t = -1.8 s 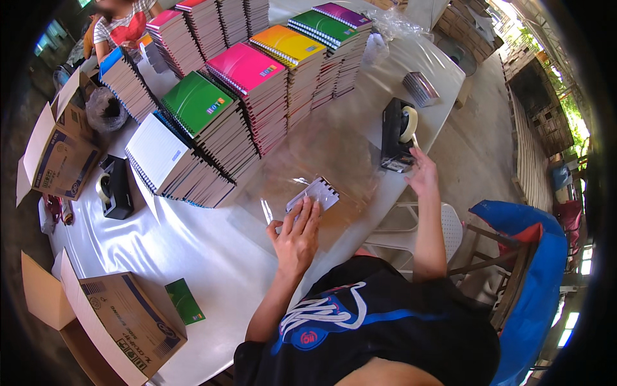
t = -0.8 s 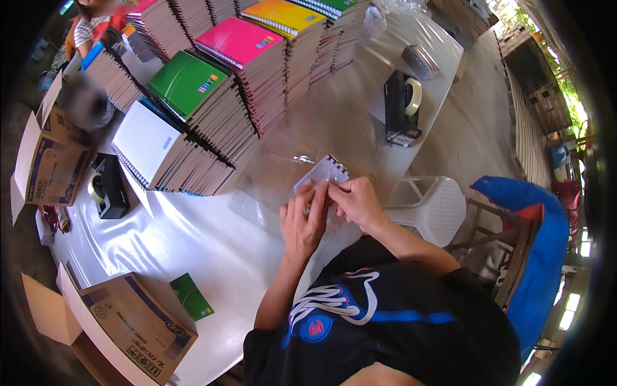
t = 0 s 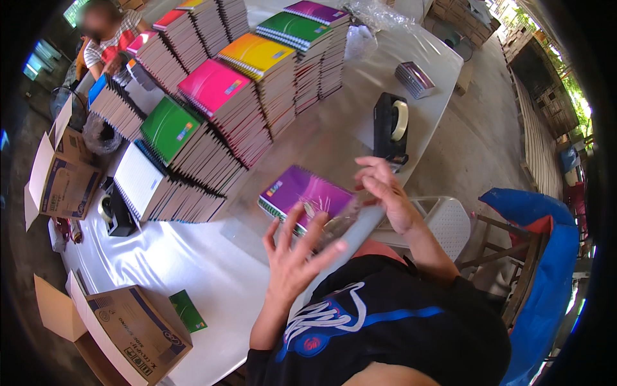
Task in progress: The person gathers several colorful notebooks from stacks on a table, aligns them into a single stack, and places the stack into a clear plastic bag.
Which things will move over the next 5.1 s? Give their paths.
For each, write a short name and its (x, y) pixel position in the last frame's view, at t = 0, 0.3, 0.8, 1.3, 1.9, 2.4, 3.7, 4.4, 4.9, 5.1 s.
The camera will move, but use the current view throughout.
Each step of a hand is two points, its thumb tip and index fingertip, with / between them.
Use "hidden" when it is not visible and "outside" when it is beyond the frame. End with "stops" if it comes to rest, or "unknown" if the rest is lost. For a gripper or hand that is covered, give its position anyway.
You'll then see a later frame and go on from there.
plastic-wrapped notebook pack with purple cover: (306, 198) (406, 123) (413, 75) (417, 68) stops
bundle of assorted colorful spiral notebooks: hidden hidden hidden hidden (136, 174) (143, 172) (151, 192) (188, 161) (187, 194) (189, 174)
left hand: (331, 246)/(346, 231) (362, 193)/(351, 158) unknown
right hand: (366, 181)/(359, 164) (437, 121)/(415, 95) (425, 71)/(421, 66) (404, 56)/(399, 45) (184, 184)/(154, 166) (169, 182)/(158, 174) (218, 202)/(151, 179) (221, 65)/(203, 51) (245, 92)/(217, 88) (219, 65)/(195, 47)

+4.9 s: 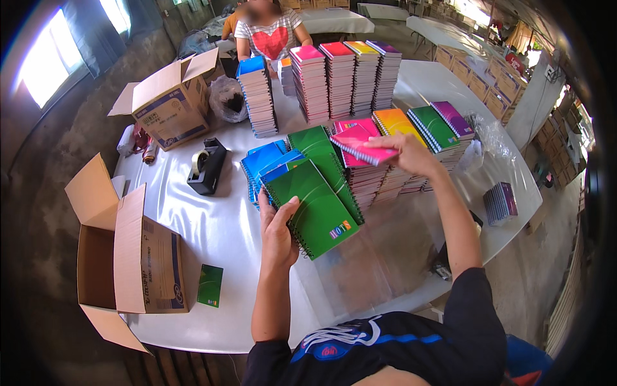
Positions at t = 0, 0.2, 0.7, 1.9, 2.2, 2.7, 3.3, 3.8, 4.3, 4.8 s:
bundle of assorted colorful spiral notebooks: (309, 207) (321, 195) (354, 194) (365, 201) (374, 204) (379, 212) (383, 208) (360, 271) (305, 278) (269, 311)
left hand: (295, 201)/(278, 176) (303, 183)/(287, 166) (339, 189)/(334, 168) (351, 188)/(347, 170) (359, 191)/(351, 173) (373, 209)/(371, 194) (360, 192)/(379, 187) (335, 274)/(349, 252) (289, 273)/(308, 264) (251, 311)/(268, 295)
right hand: (383, 159)/(367, 144) (386, 134)/(379, 110) (412, 161)/(402, 131) (424, 203)/(424, 187) (444, 178)/(443, 161) (429, 221)/(417, 167) (456, 167)/(458, 164) (472, 146)/(460, 127) (317, 315)/(299, 296) (305, 302)/(274, 297)

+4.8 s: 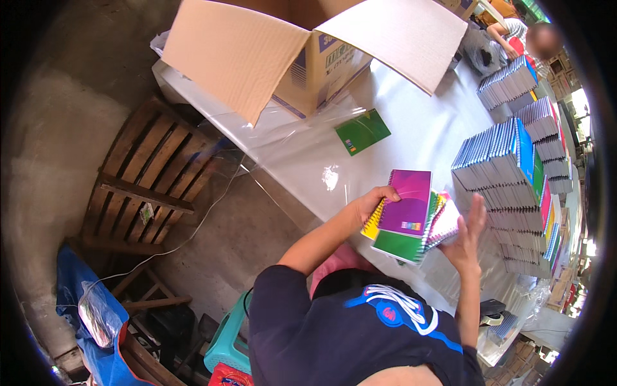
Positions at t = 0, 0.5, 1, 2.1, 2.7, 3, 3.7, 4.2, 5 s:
bundle of assorted colorful spiral notebooks: (409, 214) (418, 229) (438, 251) (421, 276) (404, 253) (402, 229) (392, 235) (380, 225) (409, 226)
clear plastic wrapping sheet: (289, 164) (289, 164) (289, 164) (292, 171) (463, 227) (451, 253) hidden hidden (478, 255)
left hand: (397, 198)/(418, 201) (417, 203)/(435, 205) (434, 236)/(440, 241) (429, 252)/(429, 262) (397, 239)/(407, 236) (396, 217)/(408, 209) (379, 232)/(389, 229) (370, 231)/(373, 214) (403, 253)/(395, 192)
right hand: (436, 238)/(453, 215) (336, 202)/(316, 174) (417, 210)/(399, 206) (320, 193)/(315, 173) (484, 253)/(478, 246) (472, 274)/(487, 273) unknown

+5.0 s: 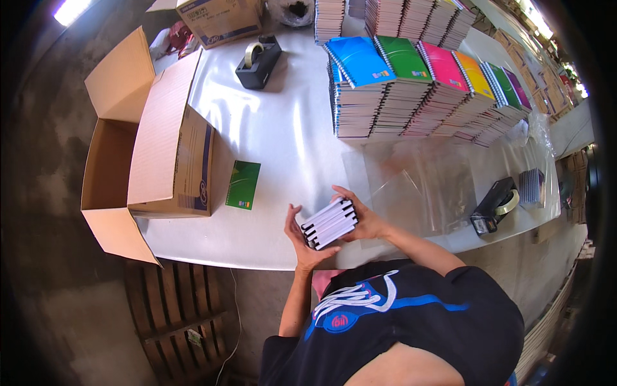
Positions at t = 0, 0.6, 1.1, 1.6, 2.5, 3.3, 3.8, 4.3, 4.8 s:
bundle of assorted colorful spiral notebooks: (329, 224) (315, 221) (330, 213) (372, 222) (438, 211) (423, 197) (472, 208) (484, 204) (465, 174)
clear plastic wrapping sheet: (415, 188) (415, 188) (415, 188) (415, 188) (415, 188) (415, 188) (436, 189) (422, 218) (424, 198)
left hand: (343, 248)/(293, 211) (315, 232)/(305, 225) (348, 240)/(300, 193) (387, 248)/(354, 198) (389, 232)/(368, 213) (346, 191)/(314, 164) (417, 136)/(399, 123) (435, 169)/(433, 146) (406, 179)/(408, 155)
right hand: (341, 242)/(334, 188) (339, 210)/(326, 179) (330, 214)/(321, 186) (382, 239)/(382, 198) (444, 224)/(441, 204) (432, 206)/(424, 191) (479, 222)/(472, 201) (488, 222)/(480, 197) (469, 186)/(458, 170)

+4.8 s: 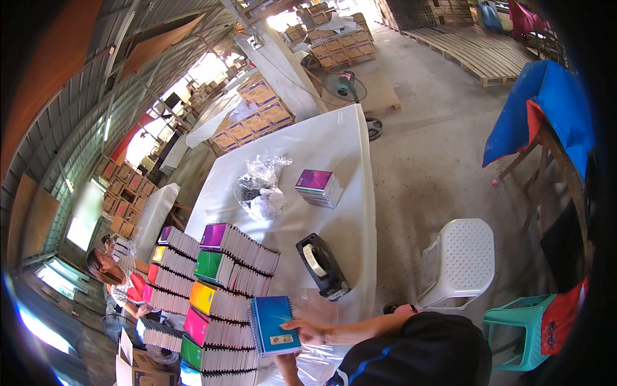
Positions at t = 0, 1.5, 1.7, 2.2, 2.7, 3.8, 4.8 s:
bundle of assorted colorful spiral notebooks: (275, 324) (311, 368) (309, 364) (302, 368) (294, 365) (297, 355) (291, 354)
clear plastic wrapping sheet: (308, 338) (286, 365) stops
left hand: (295, 346)/(277, 337) (325, 371)/(283, 370) (326, 362)/(291, 367) (318, 367)/(294, 371) (313, 364)/(289, 371) (304, 377)/(279, 377) (307, 368)/(273, 366)
right hand: (282, 327)/(274, 326) (326, 369)/(294, 360) (322, 369)/(296, 358) (321, 352)/(294, 339) (309, 363)/(282, 341) (314, 364)/(291, 349) (289, 360)/(293, 355)

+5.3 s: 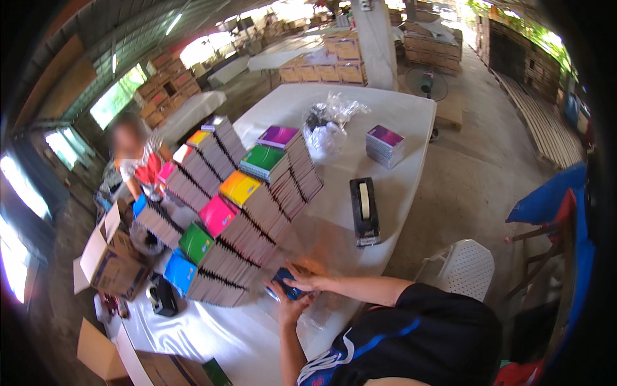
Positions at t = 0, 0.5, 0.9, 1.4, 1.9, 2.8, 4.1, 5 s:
bundle of assorted colorful spiral notebooks: (288, 285) (274, 288) (267, 289) (290, 291) (297, 291) stops
left hand: (312, 294)/(266, 282) (242, 276)/(227, 272) (257, 289)/(245, 278) (297, 303)/(284, 294) (306, 302)/(294, 290) (306, 299)/(296, 283) (315, 306)/(290, 292) (304, 298)/(289, 289)
right hand: (283, 286)/(287, 261) (269, 293)/(267, 265) (266, 292)/(265, 267) (313, 277)/(316, 259) (322, 276)/(323, 262) (309, 277)/(311, 267) (305, 296)/(300, 297) (303, 300)/(265, 300)

